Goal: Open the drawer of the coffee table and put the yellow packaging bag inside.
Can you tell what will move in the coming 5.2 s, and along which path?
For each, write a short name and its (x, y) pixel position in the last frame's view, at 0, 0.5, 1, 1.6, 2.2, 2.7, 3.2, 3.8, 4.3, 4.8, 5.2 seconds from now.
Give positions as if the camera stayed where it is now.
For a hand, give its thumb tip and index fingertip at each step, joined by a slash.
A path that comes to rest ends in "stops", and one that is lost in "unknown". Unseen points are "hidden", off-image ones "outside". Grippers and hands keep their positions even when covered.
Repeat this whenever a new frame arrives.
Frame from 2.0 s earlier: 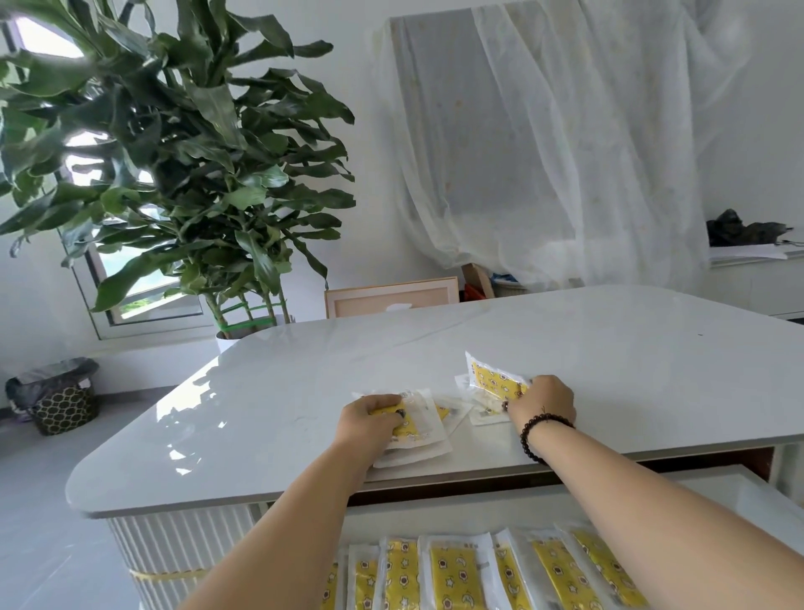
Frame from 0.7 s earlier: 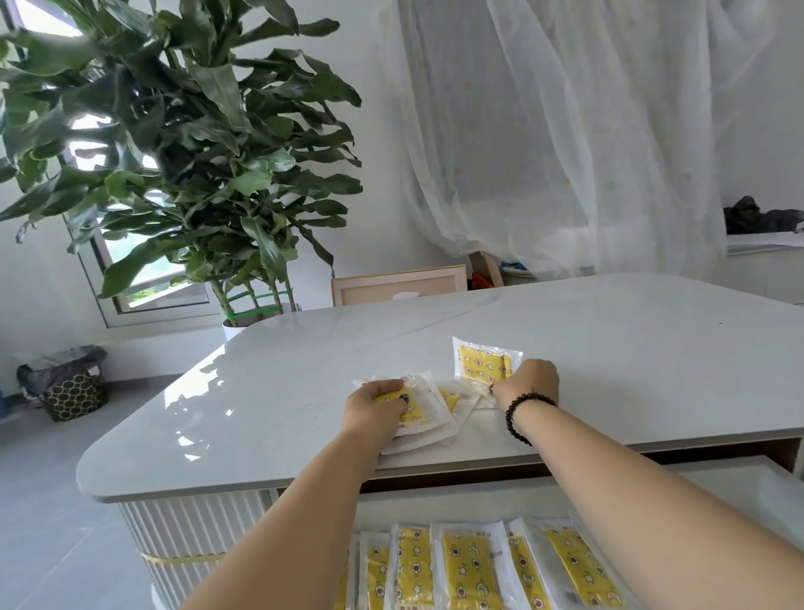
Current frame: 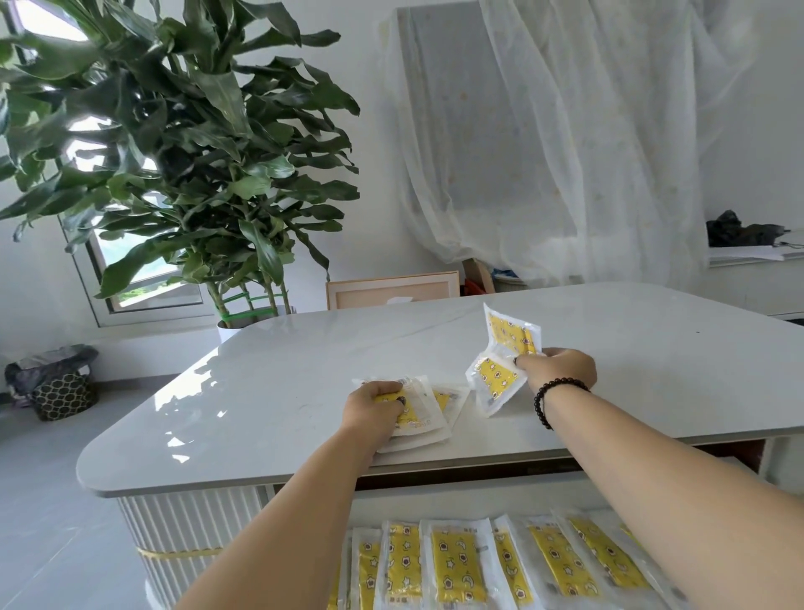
stack of yellow packets: (407, 413) (431, 406) (510, 469) (429, 405) (449, 475) (455, 564) outside (437, 587) (484, 501) (509, 524) (534, 515)
yellow packet with white border: (511, 335) (529, 269) (532, 184) (539, 319) (485, 478) (520, 562) outside outside (668, 503) (753, 533) (714, 538)
left hand: (396, 402)/(403, 383) (414, 394)/(427, 383) (501, 395)/(542, 431) (411, 376)/(434, 386) (434, 424)/(446, 451) (483, 527)/(478, 517) outside/(491, 586) (478, 532)/(437, 531) (491, 507)/(513, 458) (504, 511)/(530, 465) (533, 506)/(547, 452)
right hand: (520, 363)/(525, 356) (520, 315)/(528, 310) (473, 322)/(490, 314) (502, 368)/(526, 291) (464, 430)/(493, 401) (507, 506)/(512, 453) (526, 558)/(516, 537) (549, 569)/(542, 532) (672, 479)/(690, 475) (770, 538)/(777, 527) (725, 533)/(731, 525)

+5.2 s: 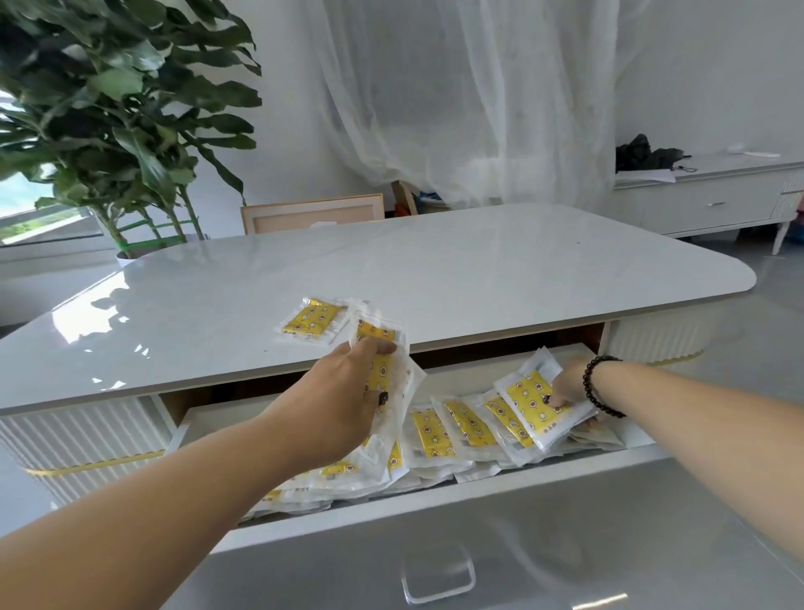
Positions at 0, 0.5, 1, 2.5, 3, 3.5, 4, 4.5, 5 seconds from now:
stack of yellow packets: (379, 390) (370, 398) (338, 426) (305, 443) (365, 439) (359, 444) (343, 446) stops
yellow packet with white border: (540, 400) (539, 409) (542, 435) hidden hidden hidden hidden hidden hidden
yellow packet with white border: (315, 318) (315, 318) (315, 318) (315, 318) (315, 318) (315, 318) (315, 318) (308, 315) (234, 346)
left hand: (378, 382)/(397, 339) (378, 402)/(381, 335) (333, 419)/(297, 345) (283, 446)/(285, 434) (356, 447)/(349, 412) (324, 427)/(338, 379) (293, 321)/(278, 312) (314, 321)/(284, 314) (233, 348)/(215, 329)
right hand: (553, 396)/(562, 392) (559, 403)/(561, 393) (359, 382)/(359, 356) (336, 424)/(339, 424) (378, 408)/(385, 406) (365, 419)/(388, 394) (379, 331)/(377, 339) (381, 323)/(382, 327) (328, 324)/(335, 327)

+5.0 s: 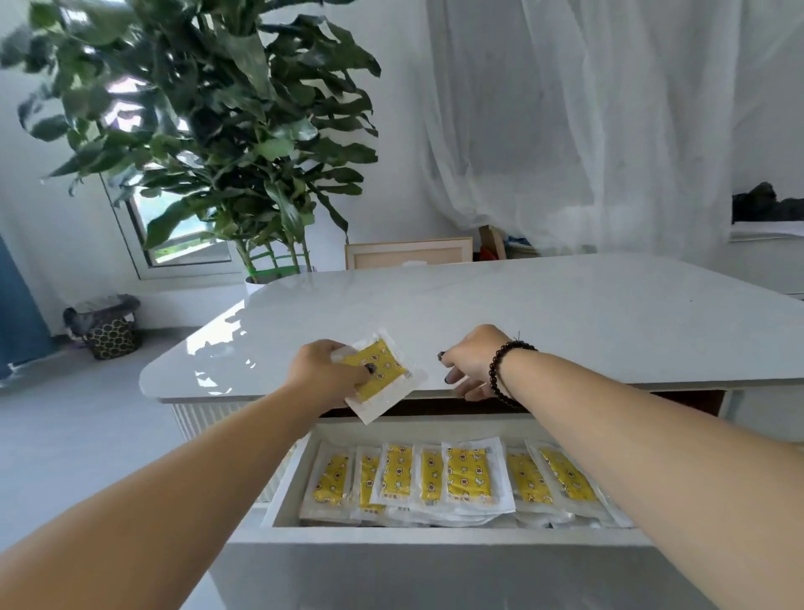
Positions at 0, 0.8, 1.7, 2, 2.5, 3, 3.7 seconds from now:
yellow packet with white border: (376, 371) (374, 420) (516, 473) (516, 483) (516, 483) (516, 483) hidden
white coffee table drawer: (528, 531) (528, 531) (528, 531) (528, 531) (523, 545) (518, 509) (498, 445)
left hand: (368, 372)/(354, 355) (331, 445)/(350, 431) (418, 481)/(438, 471) (436, 487)/(449, 475) (426, 569)/(414, 540) (423, 516)/(397, 432) (415, 407)/(399, 379)
right hand: (446, 360)/(448, 363) (398, 423)/(411, 390) (545, 464)/(552, 464) (548, 442)/(548, 438) (555, 557)/(549, 529) (540, 491)/(502, 417) (535, 426)/(525, 396)

